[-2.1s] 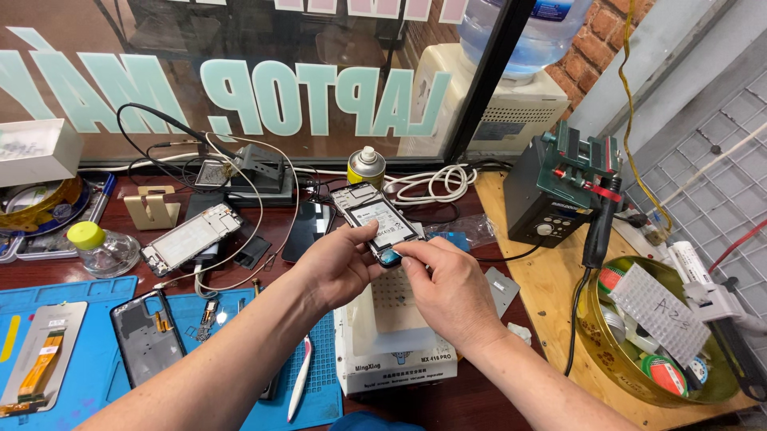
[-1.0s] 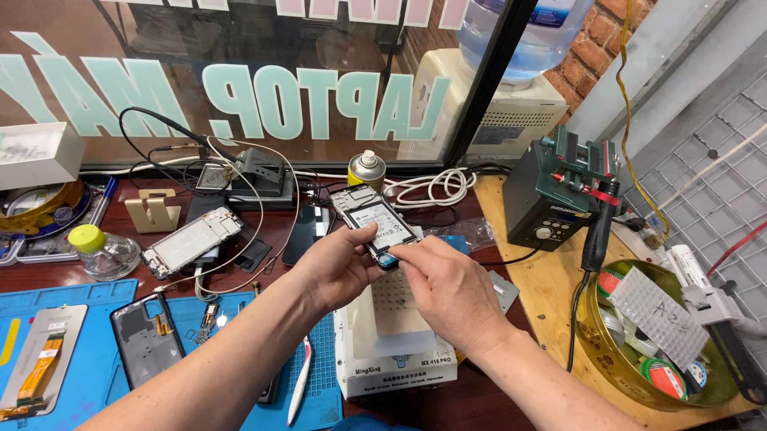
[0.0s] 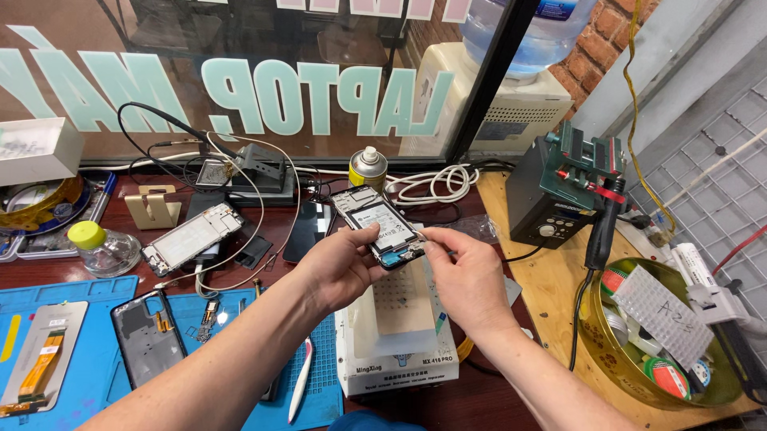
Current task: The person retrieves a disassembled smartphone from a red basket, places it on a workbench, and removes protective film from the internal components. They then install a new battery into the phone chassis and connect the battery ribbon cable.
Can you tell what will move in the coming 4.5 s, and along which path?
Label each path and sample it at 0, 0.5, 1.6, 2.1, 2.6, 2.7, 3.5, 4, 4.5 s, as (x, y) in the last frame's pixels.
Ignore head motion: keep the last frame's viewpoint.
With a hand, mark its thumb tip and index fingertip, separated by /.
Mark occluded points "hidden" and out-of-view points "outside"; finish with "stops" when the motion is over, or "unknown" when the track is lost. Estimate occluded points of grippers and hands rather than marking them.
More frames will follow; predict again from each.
phone chassis with battery: (378, 224) (363, 214) (382, 245) (383, 253) stops
metal tweezers: (424, 237) (407, 262) (422, 277) (424, 277) (430, 281) (430, 281) (471, 245) (476, 247) (489, 263)
small blue protective film: (392, 257) (383, 251) (416, 283) (417, 285) (421, 286) (420, 287) (457, 240) stops
left hand: (373, 224)/(387, 227) (364, 217)/(372, 214) (396, 267)/(385, 274) (394, 275)/(370, 289) (396, 275)/(374, 282) (396, 276)/(375, 281) (394, 276)/(373, 281) (394, 273)/(370, 278) (393, 276)/(374, 274)
right hand: (426, 244)/(421, 231) (403, 268)/(396, 248) (431, 287)/(424, 278) (431, 288)/(422, 279) (436, 293)/(427, 282) (437, 293)/(430, 282) (464, 243)/(472, 224) (467, 246)/(461, 243) (472, 244)/(466, 243)

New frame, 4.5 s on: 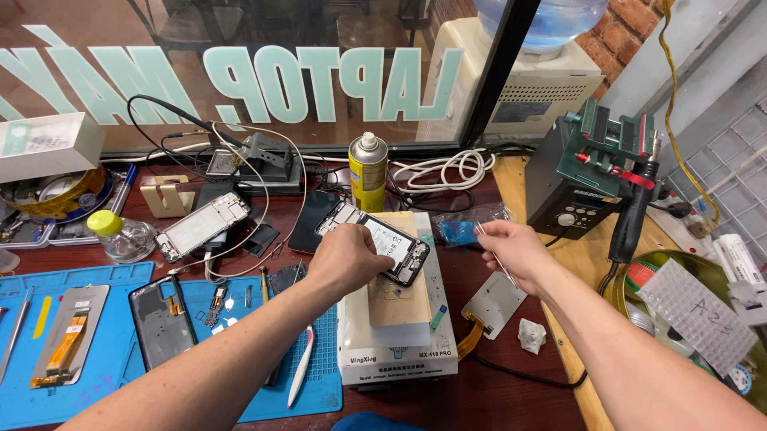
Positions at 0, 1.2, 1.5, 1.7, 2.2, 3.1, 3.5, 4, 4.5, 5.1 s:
phone chassis with battery: (375, 241) (376, 242) (377, 241) (376, 242) (373, 235) (389, 260) stops
empty silver phone frame: (201, 226) (201, 226) (201, 226) (201, 226) (201, 226) (201, 226) (201, 226) (210, 217) (221, 209) (330, 250)
metal tweezers: (496, 254) (418, 277) (418, 280) (448, 247) (438, 234) (415, 207) (318, 209) (303, 229) (311, 217) (398, 160)
left hand: (388, 266)/(369, 264) (392, 267)/(370, 267) (394, 266)/(371, 266) (371, 252)/(353, 267) (353, 241)/(350, 243) (358, 244)/(353, 252) (257, 245)/(249, 229) (221, 237)/(197, 209) (234, 230)/(196, 198) (294, 213)/(374, 217)
right hand: (477, 233)/(472, 232) (422, 284)/(420, 277) (422, 285)/(422, 278) (433, 249)/(434, 247) (421, 248)/(419, 241) (399, 220)/(395, 214) (302, 224)/(306, 227) (286, 241)/(288, 244) (291, 224)/(294, 233) (396, 177)/(389, 164)

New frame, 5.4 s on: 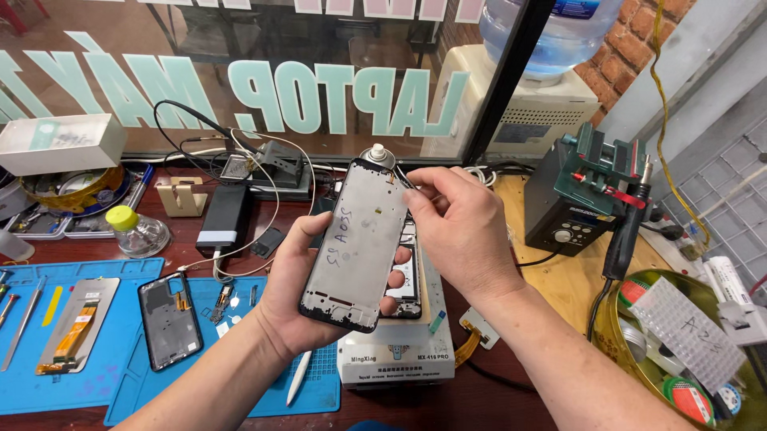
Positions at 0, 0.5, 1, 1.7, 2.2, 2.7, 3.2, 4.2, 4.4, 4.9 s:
metal tweezers: (409, 183) (392, 181) (387, 194) (385, 200) (385, 198) (387, 199) (385, 198) (391, 200) (419, 176) (414, 182)
left hand: (328, 212)/(397, 223) (325, 209)/(390, 219) (328, 216)/(386, 225) (330, 223)/(385, 237) (332, 223)/(386, 243) (333, 224)/(388, 239) (332, 224)/(387, 238) (326, 213)/(383, 224) (343, 210)/(382, 224) (344, 210)/(389, 231)
right hand: (407, 195)/(409, 180) (395, 195)/(396, 186) (386, 204)/(389, 199) (383, 212)/(386, 209) (385, 210)/(389, 206) (387, 210)/(393, 206) (388, 211)/(392, 207) (389, 206)/(388, 207) (404, 181)/(404, 176) (399, 188)/(400, 179)

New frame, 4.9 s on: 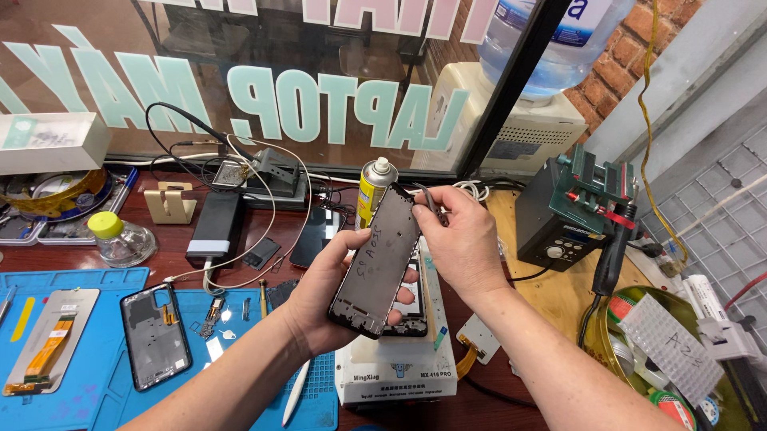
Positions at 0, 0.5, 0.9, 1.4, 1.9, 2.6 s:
empty silver phone frame: (376, 260) (376, 259) (380, 246) (377, 283) (372, 287) (403, 289)
metal tweezers: (433, 204) (429, 202) (443, 248) (423, 214) (405, 233) (407, 238)
left hand: (365, 229)/(408, 252) (366, 227)/(407, 250) (406, 267)/(362, 225) (376, 236)/(385, 239) (377, 239)/(386, 241) (381, 250)/(385, 248)
right hand: (418, 209)/(418, 199) (414, 209)/(414, 204) (426, 206)/(422, 213) (425, 221)/(422, 214) (409, 245)/(408, 231) (404, 245)/(405, 238)

